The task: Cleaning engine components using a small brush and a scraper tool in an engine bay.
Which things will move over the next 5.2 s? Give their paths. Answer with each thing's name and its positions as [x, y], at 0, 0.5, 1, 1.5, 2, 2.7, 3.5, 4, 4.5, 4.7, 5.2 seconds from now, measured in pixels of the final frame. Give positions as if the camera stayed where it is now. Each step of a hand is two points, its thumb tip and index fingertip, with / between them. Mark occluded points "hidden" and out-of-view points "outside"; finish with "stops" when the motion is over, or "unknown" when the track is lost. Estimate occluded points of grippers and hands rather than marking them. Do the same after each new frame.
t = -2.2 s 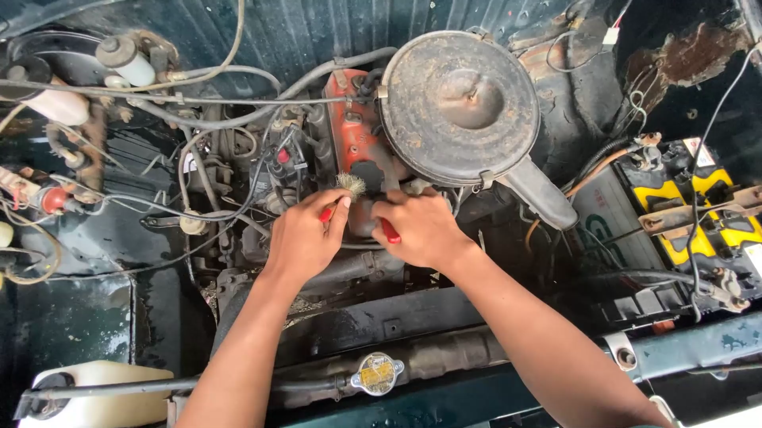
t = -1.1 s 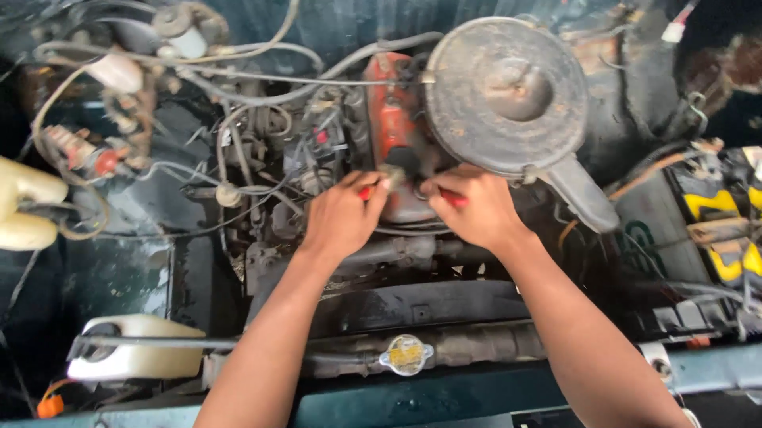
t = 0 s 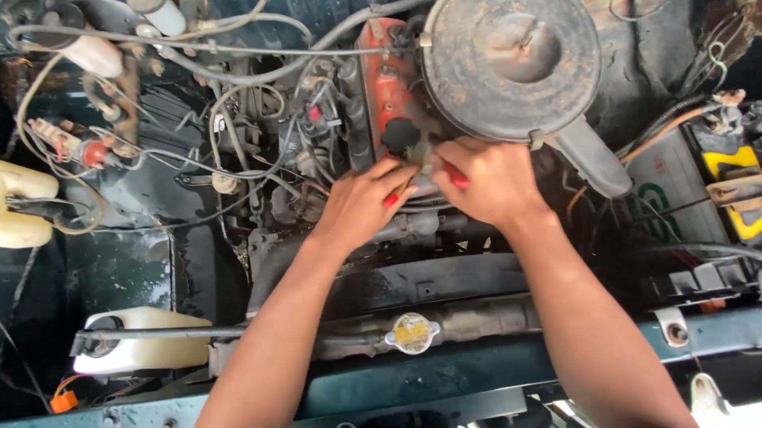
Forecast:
small paintbrush with pale bristles and red-tipped handle: [406, 176] [405, 181] [359, 170] [407, 176] [402, 176] [374, 158] [377, 166] [374, 170] [379, 171] stops
red-handled scraper tool: [452, 174] [451, 168] [449, 162] [447, 164] [448, 165] [421, 182] [430, 186] [444, 173] [448, 171] [436, 184] [439, 183]
left hand: [411, 188]/[418, 174] [403, 188]/[407, 180] [358, 187]/[357, 176] [398, 189]/[409, 173] [392, 197]/[399, 181] [388, 169]/[376, 146] [386, 179]/[376, 159] [383, 183]/[374, 165] [385, 183]/[380, 166] [386, 186]/[381, 167] [382, 188]/[379, 172]
right hand: [436, 166]/[440, 159] [440, 157]/[444, 157] [439, 151]/[443, 155] [431, 152]/[434, 151] [430, 158]/[430, 161] [408, 182]/[401, 175] [416, 190]/[405, 180] [431, 172]/[423, 166] [434, 171]/[426, 160] [426, 185]/[417, 182] [423, 185]/[426, 198]

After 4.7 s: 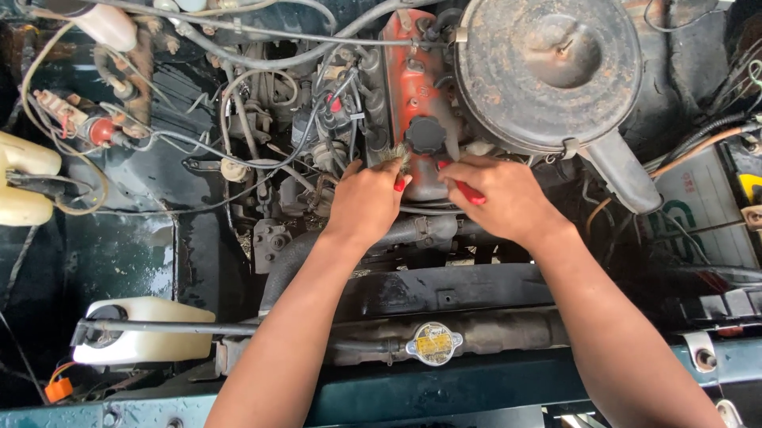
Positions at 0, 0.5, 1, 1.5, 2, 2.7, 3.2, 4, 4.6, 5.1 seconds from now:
small paintbrush with pale bristles and red-tipped handle: [398, 168] [398, 172] [399, 169] [403, 170] [406, 170] [403, 171] [406, 172] [393, 155] [417, 183] [431, 186]
red-handled scraper tool: [460, 184] [465, 185] [456, 186] [452, 193] [479, 164] [496, 140] [496, 150] [482, 161] [479, 156] [475, 147]
left hand: [403, 183]/[398, 163] [399, 184]/[396, 168] [402, 184]/[399, 167] [403, 188]/[402, 171] [405, 186]/[408, 167] [405, 187]/[410, 170] [407, 190]/[411, 173] [400, 166]/[402, 153] [419, 196]/[436, 181] [422, 201]/[441, 197]
right hand: [450, 185]/[440, 181] [448, 186]/[448, 199] [428, 182]/[437, 205] [432, 197]/[413, 197] [459, 165]/[451, 180] [487, 130]/[469, 143] [486, 151]/[466, 157] [472, 157]/[471, 156] [464, 145]/[466, 144] [464, 149]/[474, 135]

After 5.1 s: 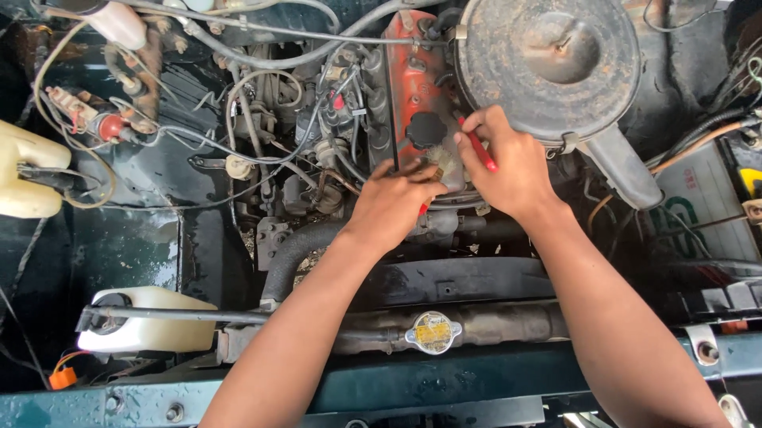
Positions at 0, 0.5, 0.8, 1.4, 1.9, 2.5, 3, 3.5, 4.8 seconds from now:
small paintbrush with pale bristles and red-tipped handle: [431, 182] [419, 171] [380, 159] [387, 160] [409, 164] [401, 137] [412, 138] [414, 139] [412, 165]
red-handled scraper tool: [474, 141] [486, 148] [452, 181] [431, 186] [496, 155] [485, 131] [482, 147] [499, 152] [516, 142]
left hand: [422, 197]/[442, 193] [407, 189]/[419, 183] [375, 174]/[383, 176] [384, 181]/[393, 168] [412, 181]/[421, 166] [414, 144]/[413, 130] [425, 147]/[429, 131] [425, 142]/[429, 134] [428, 162]/[427, 167]
right hand: [464, 144]/[473, 130] [462, 133]/[452, 159] [426, 171]/[432, 176] [404, 192]/[418, 189] [464, 147]/[481, 144] [472, 128]/[459, 137] [480, 133]/[458, 156] [482, 139]/[486, 172] [506, 117]/[509, 159]

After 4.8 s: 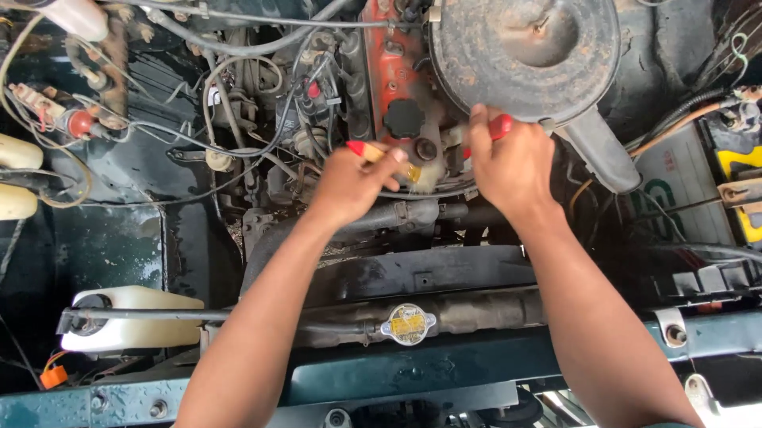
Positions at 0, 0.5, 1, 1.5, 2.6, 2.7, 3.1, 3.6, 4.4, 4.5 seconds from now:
small paintbrush with pale bristles and red-tipped handle: [385, 159] [377, 168] [375, 165] [375, 166] [374, 143] [376, 142] [367, 140] [376, 149] [362, 139] [366, 146]
red-handled scraper tool: [488, 134] [464, 149] [475, 145] [438, 168] [474, 132] [455, 144] [457, 141] [461, 142] [470, 153] [445, 165]
left hand: [399, 157]/[401, 161] [379, 170]/[367, 188] [386, 165]/[370, 184] [383, 164]/[367, 184] [381, 148]/[382, 147] [379, 147]/[385, 146] [370, 140]/[377, 138] [379, 149]/[385, 146] [364, 135]/[365, 140] [375, 133]/[372, 144]
right hand: [477, 110]/[483, 152] [454, 127]/[452, 168] [463, 135]/[451, 154] [423, 162]/[419, 190] [460, 116]/[462, 133] [438, 129]/[438, 148] [436, 126]/[434, 139] [437, 126]/[434, 146] [447, 143]/[439, 151] [427, 161]/[424, 163]

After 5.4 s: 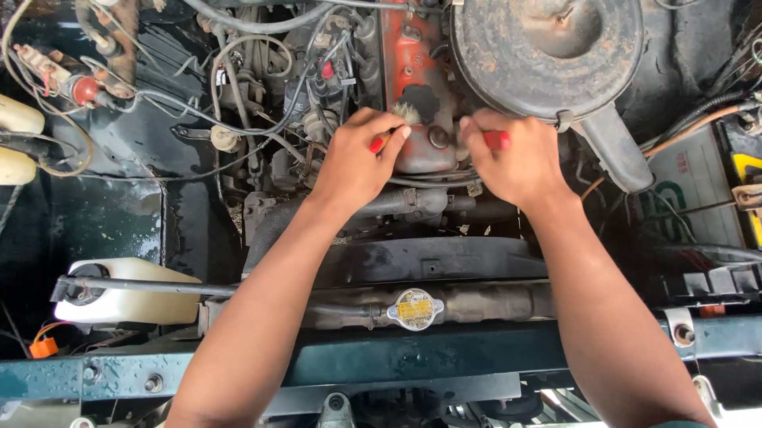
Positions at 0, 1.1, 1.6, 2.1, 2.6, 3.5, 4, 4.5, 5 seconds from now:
red-handled scraper tool: [486, 140] [473, 146] [470, 147] [462, 149] [466, 130] [472, 132] [484, 120] [467, 133] [472, 149]
left hand: [400, 132]/[407, 128] [408, 135]/[412, 135] [402, 134]/[407, 132] [406, 139]/[411, 137] [406, 132]/[405, 127] [405, 138]/[407, 137] [400, 130]/[400, 130] [403, 136]/[403, 134] [405, 147]/[403, 145]
right hand: [468, 129]/[472, 139] [442, 123]/[460, 155] [441, 137]/[448, 171] [446, 139]/[452, 151] [438, 128]/[444, 117] [447, 124]/[450, 134] [467, 119]/[468, 111] [441, 136]/[436, 136] [459, 151]/[455, 157]

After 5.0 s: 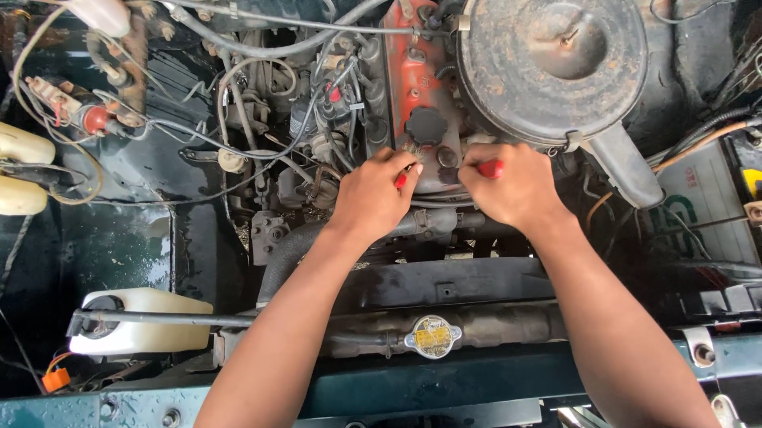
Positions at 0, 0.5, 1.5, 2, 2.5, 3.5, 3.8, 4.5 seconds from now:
small paintbrush with pale bristles and red-tipped handle: [406, 165] [403, 163] [418, 174] [428, 189] [405, 163] stops
red-handled scraper tool: [483, 169] [480, 161] [485, 162] [480, 160] [507, 171] [487, 177] [466, 190] [495, 155]
left hand: [416, 169]/[414, 166] [412, 166]/[416, 164] [419, 192]/[432, 182] [429, 195]/[438, 194] [408, 176]/[415, 171] stops
right hand: [471, 172]/[467, 176] [464, 165]/[450, 165] [472, 161]/[466, 156] [466, 160]/[457, 146] [488, 174]/[484, 171] [472, 190]/[455, 194] [453, 203]/[434, 205] [480, 158]/[466, 151]

